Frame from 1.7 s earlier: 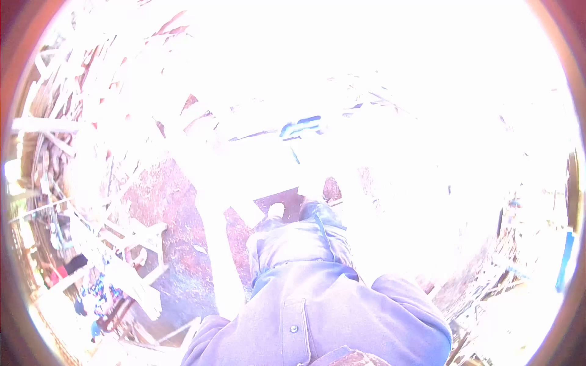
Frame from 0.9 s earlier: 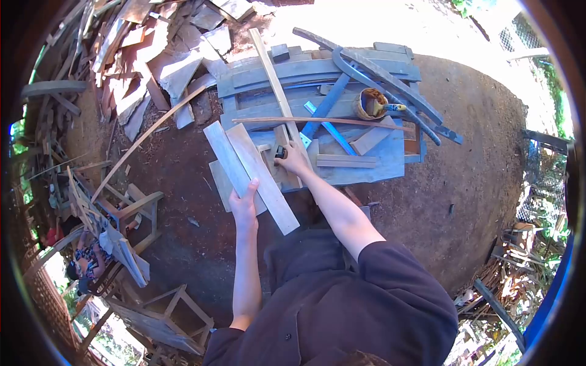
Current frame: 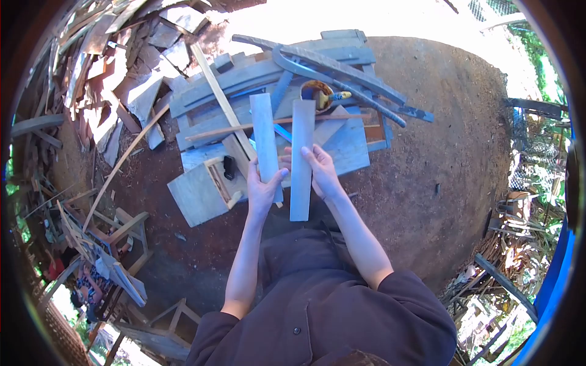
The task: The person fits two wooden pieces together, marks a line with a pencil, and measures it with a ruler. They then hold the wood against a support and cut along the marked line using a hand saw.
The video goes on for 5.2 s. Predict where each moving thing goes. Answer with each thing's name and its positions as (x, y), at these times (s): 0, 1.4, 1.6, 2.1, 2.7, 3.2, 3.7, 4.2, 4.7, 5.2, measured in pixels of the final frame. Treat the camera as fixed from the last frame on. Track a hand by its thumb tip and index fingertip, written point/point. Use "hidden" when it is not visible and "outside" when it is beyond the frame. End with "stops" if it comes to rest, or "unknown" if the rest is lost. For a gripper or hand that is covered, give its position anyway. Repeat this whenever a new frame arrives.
flat wooden board: (266, 146) (348, 163) (344, 166) (350, 195) (344, 197) (343, 200) (349, 223) (349, 222) (353, 233) (352, 229)
flat wooden board: (301, 160) (376, 169) (370, 176) (359, 196) (351, 198) (351, 201) (359, 228) (360, 225) hidden hidden
left hand: (285, 169)/(273, 158) (346, 185)/(345, 170) (341, 187)/(341, 170) (342, 211)/(343, 192) (335, 215)/(340, 200) (332, 223)/(338, 213) (327, 230)/(336, 228) (327, 232)/(336, 229) (337, 235)/(343, 217) (334, 232)/(340, 220)
right hand: (305, 147)/(295, 146) (373, 173)/(385, 158) (376, 182)/(369, 168) (357, 200)/(353, 186) (346, 205)/(355, 189) (340, 218)/(349, 199) (354, 240)/(370, 221) (351, 234)/(370, 218) (375, 240)/(378, 219) (368, 224)/(375, 219)

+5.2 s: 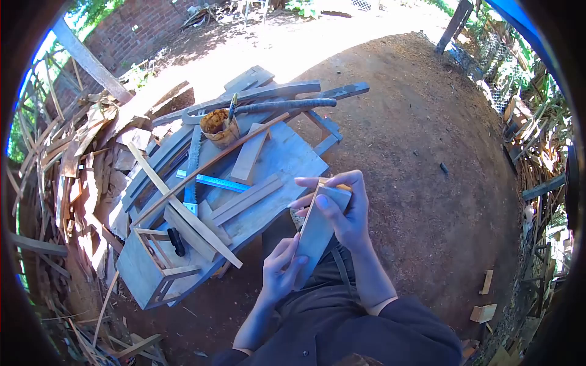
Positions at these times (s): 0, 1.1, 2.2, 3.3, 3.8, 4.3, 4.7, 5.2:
flat wooden board: (317, 231) (210, 258) (246, 241) (251, 245) (250, 249) (241, 256) (224, 271) (211, 280)
flat wooden board: hidden hidden hidden (252, 233) (250, 239) (240, 246) hidden hidden
left hand: (306, 258)/(300, 233) (219, 270)/(197, 248) (247, 252)/(226, 233) (271, 244)/(229, 234) (268, 248)/(225, 239) (259, 254)/(217, 248) (237, 272)/(200, 279) (224, 279)/(194, 288)
right hand: (320, 196)/(328, 181) (181, 199)/(193, 192) (218, 184)/(219, 177) (247, 249)/(244, 224) (246, 253)/(243, 230) (238, 263)/(234, 239) (229, 269)/(216, 259) (214, 291)/(198, 283)

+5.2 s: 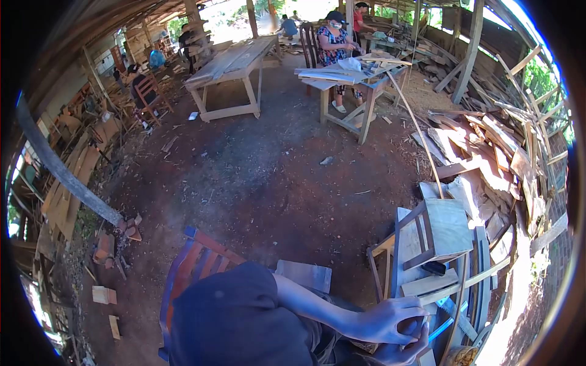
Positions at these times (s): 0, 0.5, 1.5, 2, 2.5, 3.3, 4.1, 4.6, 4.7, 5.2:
flat wooden board: (419, 328) (415, 328) (409, 326) (419, 309) (413, 307) (414, 314) stops
left hand: (412, 338)/(428, 312) (409, 343)/(425, 319) (408, 340)/(422, 317) (413, 324)/(431, 298) (412, 318)/(428, 288) (412, 325)/(428, 298) (410, 327)/(426, 301) stops
right hand: (409, 315)/(425, 312) (407, 332)/(419, 334) (406, 328)/(420, 326) (409, 307)/(432, 317) (409, 301)/(426, 302) (410, 310)/(423, 312) (408, 312)/(423, 313) (408, 313)/(422, 312) (409, 313)/(424, 310) (408, 316)/(431, 317)

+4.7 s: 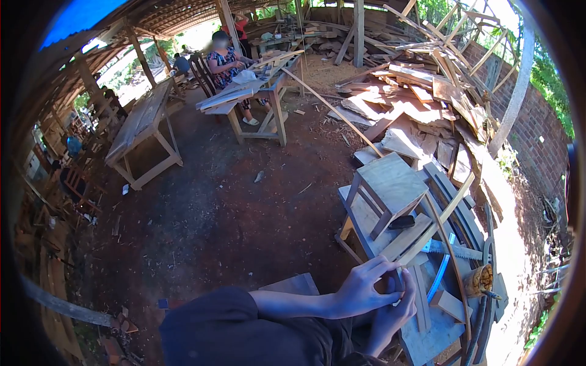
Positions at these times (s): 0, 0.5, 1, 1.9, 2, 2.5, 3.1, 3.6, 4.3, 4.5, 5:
flat wooden board: (396, 281) (399, 283) (405, 298) (401, 304) (399, 299) (401, 302) (395, 310) (386, 308) (384, 311) (385, 314) (394, 302)
flat wooden board: hidden hidden (415, 297) (408, 304) (404, 303) (406, 304) (405, 312) hidden hidden hidden (391, 296)
left hand: (402, 294)/(401, 263) (404, 296)/(404, 264) (405, 308)/(417, 288) (406, 308)/(414, 295) (411, 296)/(416, 283) (413, 301)/(421, 282) (405, 299)/(416, 287) (400, 281)/(406, 271) (395, 296)/(402, 283) (393, 301)/(400, 288) (399, 290)/(401, 270)
right hand: (393, 280)/(406, 272) (393, 283)/(416, 274) (399, 291)/(440, 292) (390, 308)/(406, 309) (386, 309)/(402, 310) (383, 319)/(398, 321) (377, 330)/(394, 322) (380, 323)/(396, 311) (372, 327)/(388, 312) (373, 324)/(391, 309) (369, 310)/(405, 304)

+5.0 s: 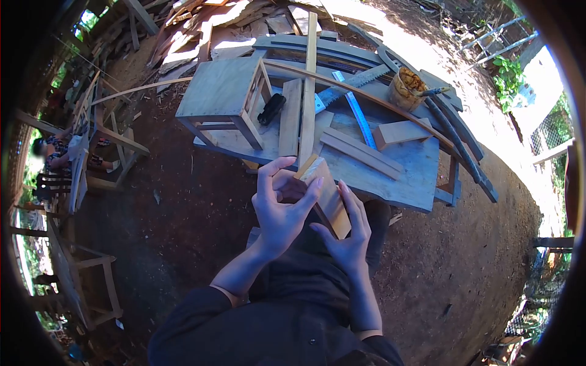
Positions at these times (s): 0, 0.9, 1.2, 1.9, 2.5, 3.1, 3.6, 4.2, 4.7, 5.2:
flat wooden board: (327, 196) (333, 184) (337, 188) (343, 191) (393, 190) (397, 190) stops
flat wooden board: (316, 194) (328, 170) (331, 176) hidden hidden hidden hidden hidden hidden hidden
left hand: (316, 182)/(294, 161) (331, 185)/(326, 170) (338, 187)/(336, 165) (311, 161)/(303, 147) (350, 172)/(343, 161) (358, 180)/(349, 167) (360, 183)/(353, 166) (358, 185)/(355, 173) (358, 186)/(357, 176) (357, 186)/(358, 177)
right hand: (314, 224)/(343, 185) (324, 208)/(340, 179) (329, 210)/(347, 183) (361, 210)/(406, 194) (416, 204)/(407, 199) (411, 195)/(409, 194) (411, 189)/(413, 194) (409, 191)/(422, 203) (407, 193)/(427, 210) (405, 194)/(431, 203)

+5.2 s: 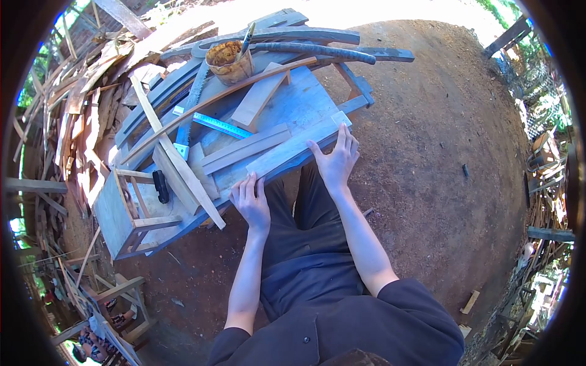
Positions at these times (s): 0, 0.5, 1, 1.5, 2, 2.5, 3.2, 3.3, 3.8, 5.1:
left hand: (262, 180)/(254, 173) (262, 180)/(255, 173) (262, 181)/(255, 178) (263, 181)/(237, 179) (265, 187)/(240, 181) (266, 178)/(237, 170) (267, 193)/(244, 186) (267, 192)/(244, 185) (300, 159)/(299, 142) (301, 157)/(298, 137)
right hand: (310, 143)/(341, 125) (309, 144)/(339, 126) (308, 145)/(337, 127) (309, 144)/(338, 127) (311, 143)/(339, 124) (311, 143)/(339, 124) (311, 143)/(339, 125) (311, 143)/(339, 125) (312, 143)/(338, 125) (222, 129)/(223, 129)

